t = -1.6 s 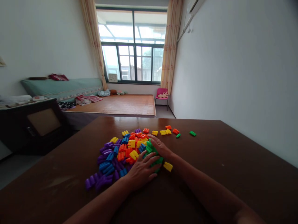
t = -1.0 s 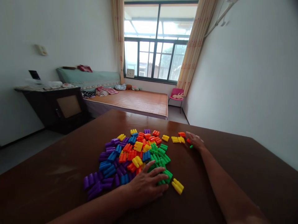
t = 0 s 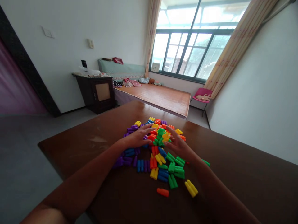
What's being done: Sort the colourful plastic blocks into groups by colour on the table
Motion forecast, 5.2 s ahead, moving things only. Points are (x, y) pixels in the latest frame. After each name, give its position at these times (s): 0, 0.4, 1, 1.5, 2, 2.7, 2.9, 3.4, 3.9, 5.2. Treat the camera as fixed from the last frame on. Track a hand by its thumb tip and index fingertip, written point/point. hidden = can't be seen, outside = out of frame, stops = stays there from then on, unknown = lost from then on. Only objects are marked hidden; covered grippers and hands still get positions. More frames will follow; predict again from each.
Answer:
pile of colourful plastic blocks: (154, 148) (151, 146) (162, 154) (161, 154) (175, 155) (182, 162) (182, 162) (185, 170) (181, 167) (182, 162)
yellow plastic block: (191, 188) (190, 183) (191, 161) (196, 169) hidden hidden hidden hidden hidden hidden
left hand: (152, 142)/(157, 130) (136, 125)/(134, 124) (177, 144)/(183, 139) (133, 166)/(142, 146) (164, 185)/(172, 159) (158, 117)/(157, 116) (160, 117)/(160, 120) (193, 143)/(195, 147) (183, 124)/(180, 124) (169, 183)/(179, 182)
right hand: (165, 143)/(166, 126) (190, 191)/(182, 170) (191, 165)/(188, 158) (203, 156)/(200, 150) (202, 158)/(195, 153) (213, 155)/(203, 152) (210, 155)/(202, 153) (204, 156)/(199, 152) (203, 155)/(197, 150) (210, 159)/(200, 150)

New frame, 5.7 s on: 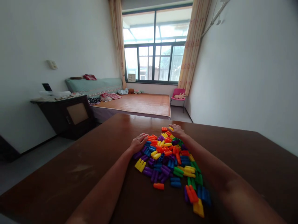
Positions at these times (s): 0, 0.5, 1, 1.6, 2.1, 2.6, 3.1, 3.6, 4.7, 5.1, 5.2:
orange plastic block: hidden hidden (190, 145) (203, 142) (207, 141) (204, 134) stops
orange plastic block: hidden hidden hidden hidden hidden hidden (172, 137) (197, 127) (209, 134) stops
left hand: (146, 137)/(148, 135) (145, 136)/(148, 137) (145, 136)/(147, 137) (146, 137)/(147, 137) (145, 138)/(147, 137) (146, 138)/(147, 138) (146, 138)/(148, 138) (146, 138)/(147, 138) (151, 137)/(153, 135) (153, 142)/(156, 140) (155, 139)/(157, 136)
right hand: (168, 128)/(169, 126) (169, 142)/(166, 138) (194, 139)/(192, 138) (203, 141)/(203, 140) (207, 143)/(203, 141) (205, 136)/(201, 133) (174, 138)/(172, 135) (198, 130)/(195, 126) (212, 134)/(211, 129) (193, 129)/(190, 125) (186, 129)/(183, 126)

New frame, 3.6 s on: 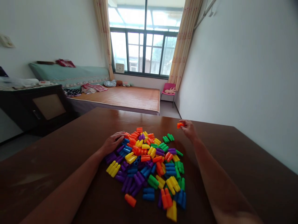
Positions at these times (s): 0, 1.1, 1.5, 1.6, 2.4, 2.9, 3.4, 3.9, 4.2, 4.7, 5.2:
orange plastic block: (180, 125) (190, 133) stops
orange plastic block: hidden hidden (130, 141) (128, 139) (171, 121) (195, 130) hidden hidden hidden hidden (192, 133)
orange plastic block: hidden hidden hidden hidden hidden hidden hidden hidden hidden (126, 136) (131, 132)
left hand: (125, 137)/(128, 137) (130, 136)/(134, 133) (133, 142)/(137, 139) (134, 138)/(137, 135) (137, 135)/(140, 131) (131, 131)/(133, 131) (126, 136)/(128, 132) (127, 138)/(128, 134) (127, 138)/(128, 134) (127, 139)/(129, 135) (134, 136)/(135, 130)
right hand: (182, 127)/(179, 123) (194, 130)/(195, 125) (177, 127)/(174, 122) (169, 127)/(167, 124) (173, 126)/(173, 121) (192, 132)/(192, 127) (192, 127)/(192, 123) (185, 128)/(186, 125) (183, 131)/(183, 128) (183, 129)/(184, 124) (156, 134)/(152, 128)

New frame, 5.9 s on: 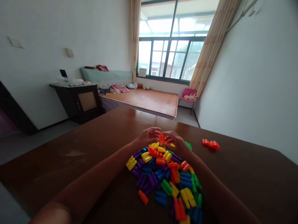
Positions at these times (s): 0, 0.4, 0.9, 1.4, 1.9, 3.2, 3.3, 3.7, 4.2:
orange plastic block: (162, 139) (191, 129) (198, 146) (198, 145) (206, 142) hidden hidden hidden hidden
left hand: (161, 141)/(162, 131) (153, 130)/(153, 126) (153, 131)/(153, 130) (153, 131)/(153, 131) (151, 130)/(152, 129) (159, 144)/(162, 136) (156, 146)/(160, 140) (152, 149)/(153, 147) (155, 139)/(157, 139)
right hand: (164, 146)/(162, 135) (192, 134)/(192, 128) (203, 140)/(201, 142) (199, 148)/(196, 143) (208, 139)/(210, 136) (166, 145)/(161, 138) (167, 145)/(162, 140) (167, 147)/(164, 145) (161, 149)/(158, 143)

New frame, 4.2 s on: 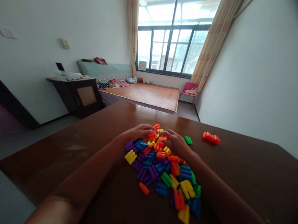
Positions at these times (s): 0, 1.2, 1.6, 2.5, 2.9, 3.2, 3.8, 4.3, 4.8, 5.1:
orange plastic block: (153, 135) (232, 142) (223, 141) stops
orange plastic block: hidden hidden hidden (169, 138) (168, 137) (164, 136) (218, 126) (224, 139) (225, 141) (225, 142)
left hand: (155, 132)/(157, 133) (155, 125)/(155, 125) (157, 139)/(159, 137) (151, 139)/(157, 135) (156, 138)/(158, 136) (164, 138)/(164, 138) (160, 129)/(160, 129) (157, 126)/(157, 126) (149, 133)/(152, 130) (152, 133)/(156, 133)
right hand: (161, 143)/(159, 137) (222, 141)/(224, 142) unknown

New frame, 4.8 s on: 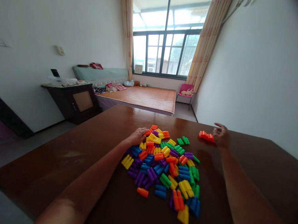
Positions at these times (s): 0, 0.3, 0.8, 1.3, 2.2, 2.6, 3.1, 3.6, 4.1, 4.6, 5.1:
orange plastic block: (166, 134) (166, 134) (168, 136) (166, 133) (165, 138) (162, 137) (198, 136) (203, 141) stops
orange plastic block: hidden hidden hidden hidden hidden hidden hidden hidden hidden (157, 140) (160, 134)
left hand: (147, 136)/(150, 132) (149, 136)/(153, 135) (157, 136)/(160, 134) (157, 142)/(160, 135) (154, 141)/(155, 137) (160, 139)/(158, 139) (158, 133)/(157, 133) (147, 129)/(147, 129) (169, 178)/(180, 167) (155, 144)/(156, 145) (162, 139)/(161, 139)
right hand: (214, 129)/(214, 124) (175, 132)/(171, 127) (169, 136)/(167, 136) (169, 134)/(168, 134) (167, 137)/(162, 136) (163, 137)/(162, 132) (196, 138)/(195, 136) (202, 140)/(200, 138) (182, 137)/(181, 137) (176, 139)/(174, 139) (162, 140)/(159, 131)

